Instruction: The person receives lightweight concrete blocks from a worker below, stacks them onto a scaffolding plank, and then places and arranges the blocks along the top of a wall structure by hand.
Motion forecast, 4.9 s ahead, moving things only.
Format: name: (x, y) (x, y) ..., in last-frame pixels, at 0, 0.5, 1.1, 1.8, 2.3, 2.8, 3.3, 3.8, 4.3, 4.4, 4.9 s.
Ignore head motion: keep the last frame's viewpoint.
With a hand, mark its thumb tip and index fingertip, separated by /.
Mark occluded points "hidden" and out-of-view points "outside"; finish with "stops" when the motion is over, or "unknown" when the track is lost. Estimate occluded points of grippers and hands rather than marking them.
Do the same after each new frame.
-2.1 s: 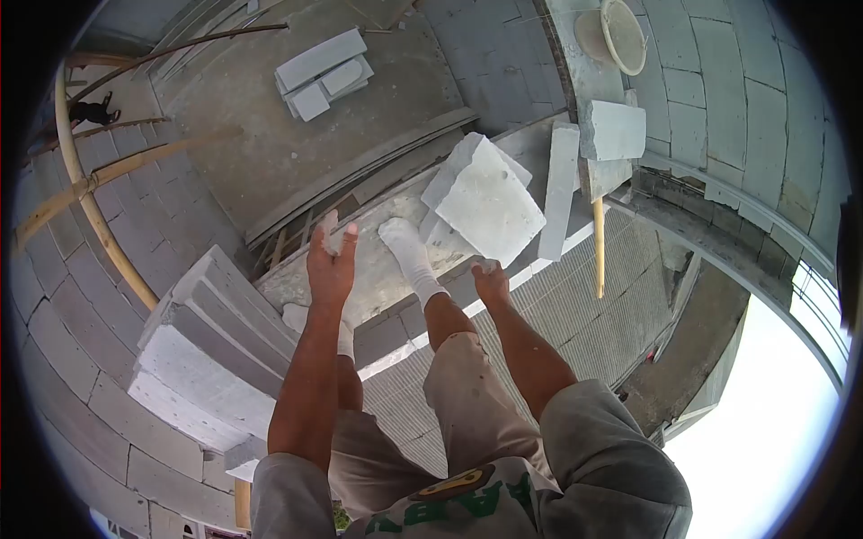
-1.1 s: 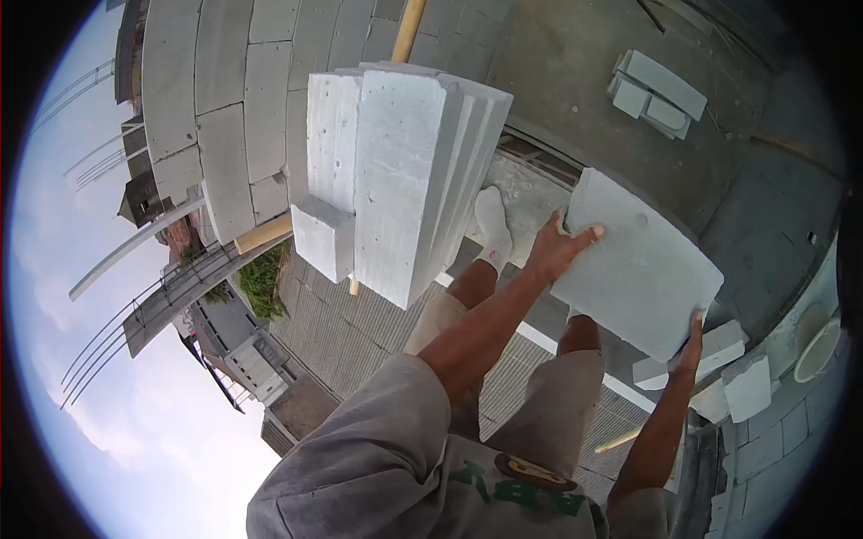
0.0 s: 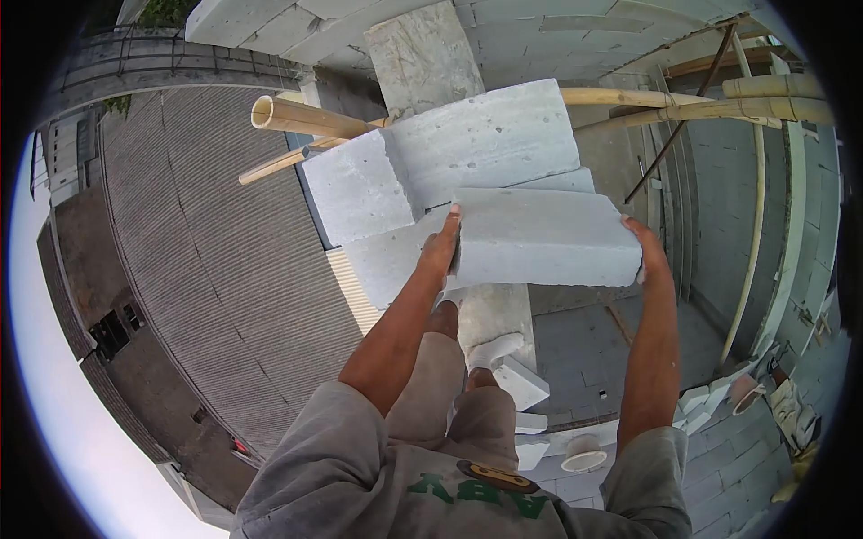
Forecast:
large broken white concrete block: (543, 239) (537, 238) (498, 149) (480, 144) (480, 147) (477, 149) (488, 138) stops
left hand: (455, 211)/(449, 240) (462, 225)/(451, 240) (446, 164)/(426, 166) (339, 200)/(334, 212) (340, 199)/(334, 209) (349, 198)/(322, 196) (553, 323)/(552, 295) (554, 394)/(556, 376) (542, 371)/(541, 358) (546, 371)/(546, 358) (549, 334)/(543, 323)
right hand: (625, 215)/(613, 220) (613, 235)/(607, 228) (566, 137)/(579, 127) (526, 102)/(552, 87) (536, 104)/(557, 96) (539, 129)/(579, 122) (522, 415)/(525, 420) (500, 421)/(503, 430) (537, 414)/(532, 433) (535, 413)/(533, 433) (528, 417)/(534, 437)

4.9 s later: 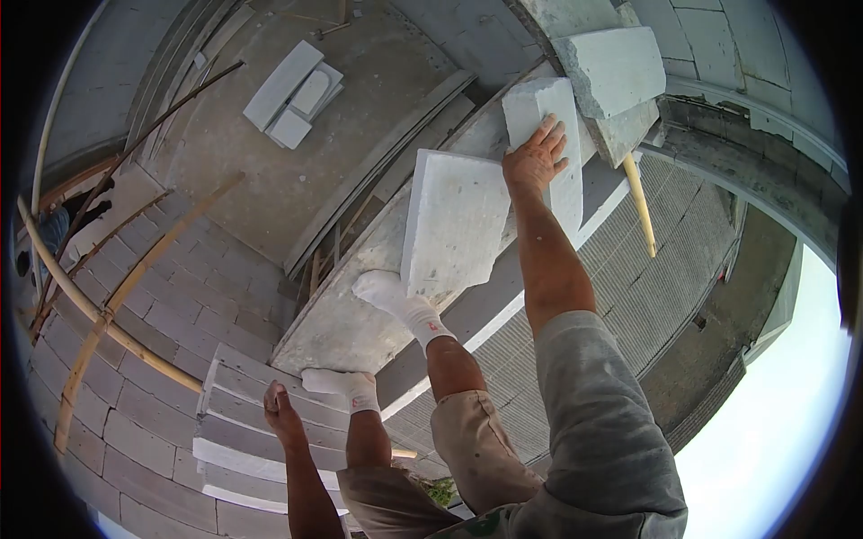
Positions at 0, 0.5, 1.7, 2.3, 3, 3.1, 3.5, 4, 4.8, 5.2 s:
long chipped white concrete block: (547, 155) (572, 149) (233, 477) (266, 509) (254, 521) (253, 514) stops
squarish broken white concrete block: (454, 221) (454, 221) (454, 221) (454, 221) (454, 221) (454, 221) (444, 235) (465, 251) outside outside
left hand: (279, 388)/(281, 385) (318, 361)/(315, 359) (292, 513)/(300, 499) outside/(324, 526) (256, 512)/(246, 521) (258, 502)/(245, 518) (251, 501)/(250, 513) (244, 504)/(240, 520) outside/(283, 527) outside/(263, 538)
right hand: (510, 149)/(555, 115) (575, 162)/(607, 117) (280, 505)/(225, 480) (279, 537)/(270, 507) (333, 433)/(325, 410) (390, 387)/(379, 361) (425, 201)/(405, 187) (471, 221)/(432, 211) outside outside/(300, 532)

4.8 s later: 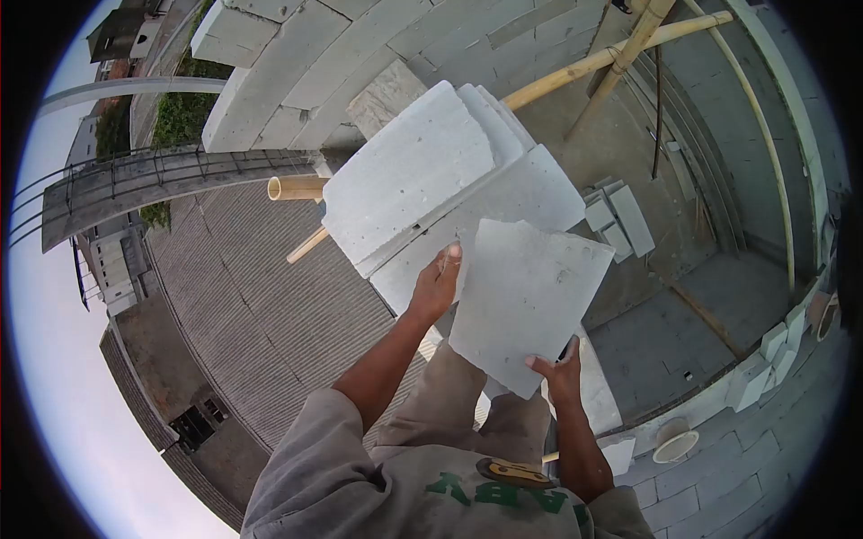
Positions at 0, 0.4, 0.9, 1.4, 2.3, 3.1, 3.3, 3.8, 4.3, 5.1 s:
squarish broken white concrete block: (526, 303) (404, 180) (392, 182) (382, 152) stops
wide rectangular white concrete block: (618, 455) (618, 455) (618, 455) (618, 455) (618, 455) (618, 455) (614, 453) (612, 457) (609, 476) (608, 451)
left hand: (453, 251)/(453, 249) (362, 117)/(356, 134) (380, 128)/(355, 120) (508, 316)/(493, 298) (673, 410)/(665, 404) (628, 446)/(623, 430) (624, 441)/(620, 426) (633, 446)/(625, 434) (634, 472)/(618, 465) (577, 466)/(549, 445)
right hand: (527, 360)/(555, 334) (375, 223)/(397, 237) (467, 276)/(482, 277) (596, 425)/(596, 424) (547, 513)/(536, 513) (602, 477)/(596, 482) (610, 471)/(602, 471) (604, 473)/(589, 474) (605, 486)/(593, 486) (648, 447)/(648, 442)

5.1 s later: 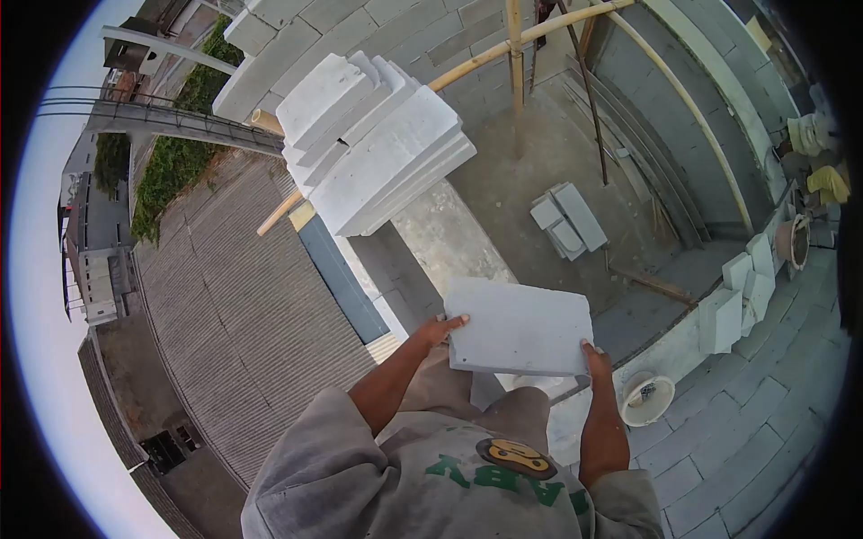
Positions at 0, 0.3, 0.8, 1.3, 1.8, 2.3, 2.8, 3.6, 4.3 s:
wide rectangular white concrete block: (519, 327) (451, 259) (355, 174) (313, 101) (312, 94) stops
left hand: (469, 318)/(446, 318) (384, 266)/(377, 275) (295, 210)/(302, 231) (264, 124)/(274, 144) (265, 122)/(271, 136) (300, 213)/(312, 222) (225, 195)/(237, 194) (50, 348)/(56, 343) (258, 307)/(263, 308)
right hand: (584, 342)/(587, 348) (529, 257)/(542, 264) (412, 130)/(444, 136) (352, 59)/(367, 61) (349, 58)/(359, 58) (353, 63)/(373, 48) (387, 132)/(403, 123) (375, 163)/(395, 147) (385, 161)/(399, 151)

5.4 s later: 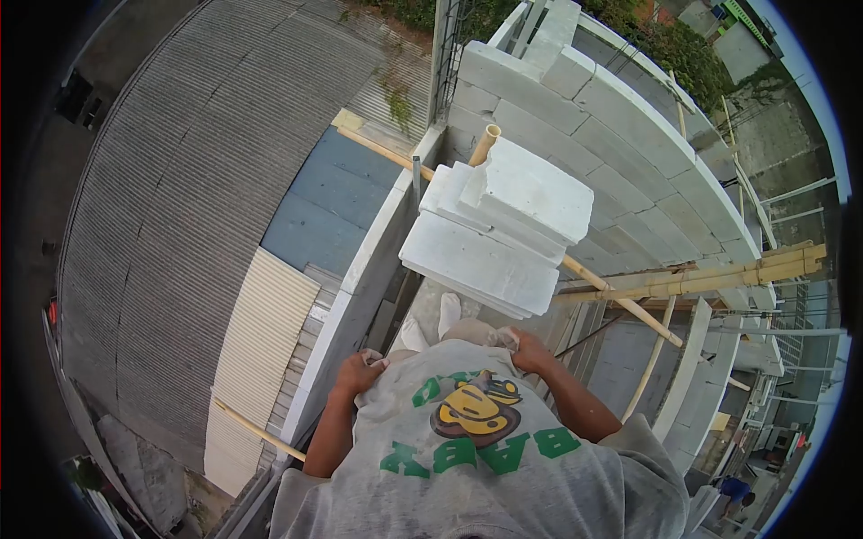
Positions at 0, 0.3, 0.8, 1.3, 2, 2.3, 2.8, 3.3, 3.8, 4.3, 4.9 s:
left hand: (386, 364)/(379, 361) (403, 358)/(400, 355) (426, 339)/(420, 343) (443, 327)/(439, 335) (457, 311)/(449, 318) (460, 304)/(450, 312) (429, 286)/(422, 287) (397, 323)/(393, 333) (405, 347)/(402, 352) (402, 364)/(400, 363) (399, 379)/(397, 372)
right hand: (505, 347)/(500, 341) (514, 336)/(509, 335) (533, 323)/(525, 322) (541, 322)/(532, 322) (540, 328)/(531, 324) (545, 325)/(538, 322) (554, 337)/(553, 333) (549, 363)/(545, 365) (555, 380)/(548, 375) (549, 383)/(544, 376) (556, 380)/(548, 379)

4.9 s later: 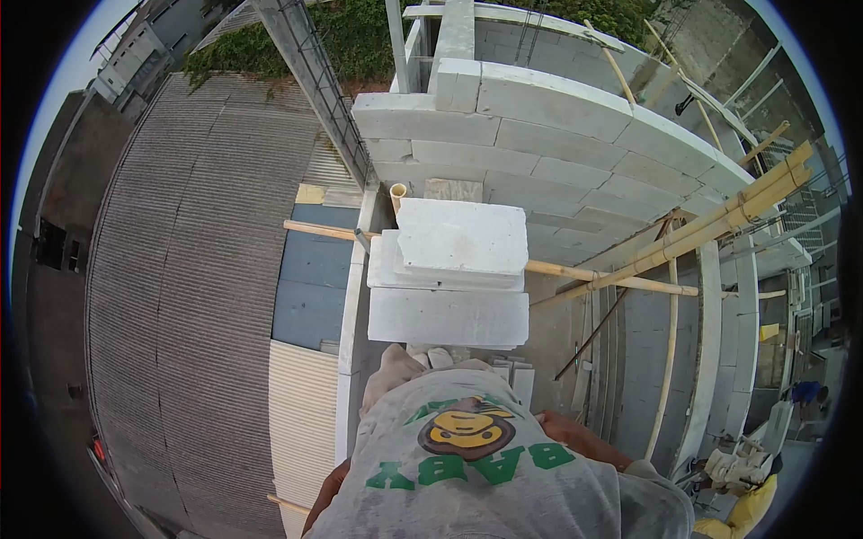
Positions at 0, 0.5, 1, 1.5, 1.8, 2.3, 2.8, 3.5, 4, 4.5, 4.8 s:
left hand: (368, 469)/(370, 461) (373, 469)/(373, 456) (365, 487)/(367, 468) (370, 468)/(368, 459) (335, 433)/(343, 436) (356, 469)/(362, 468) (374, 493)/(379, 491) (378, 490)/(388, 489) (386, 491)/(394, 489) (394, 480)/(401, 478) (398, 478)/(406, 476)
right hand: (524, 431)/(518, 430) (517, 425)/(510, 422) (535, 431)/(519, 432) (523, 410)/(515, 408) (520, 377)/(517, 381) (494, 370)/(497, 371) (445, 350)/(448, 349) (441, 350)/(444, 350) (439, 345)/(443, 344) (426, 322)/(429, 320) (447, 316)/(452, 313)

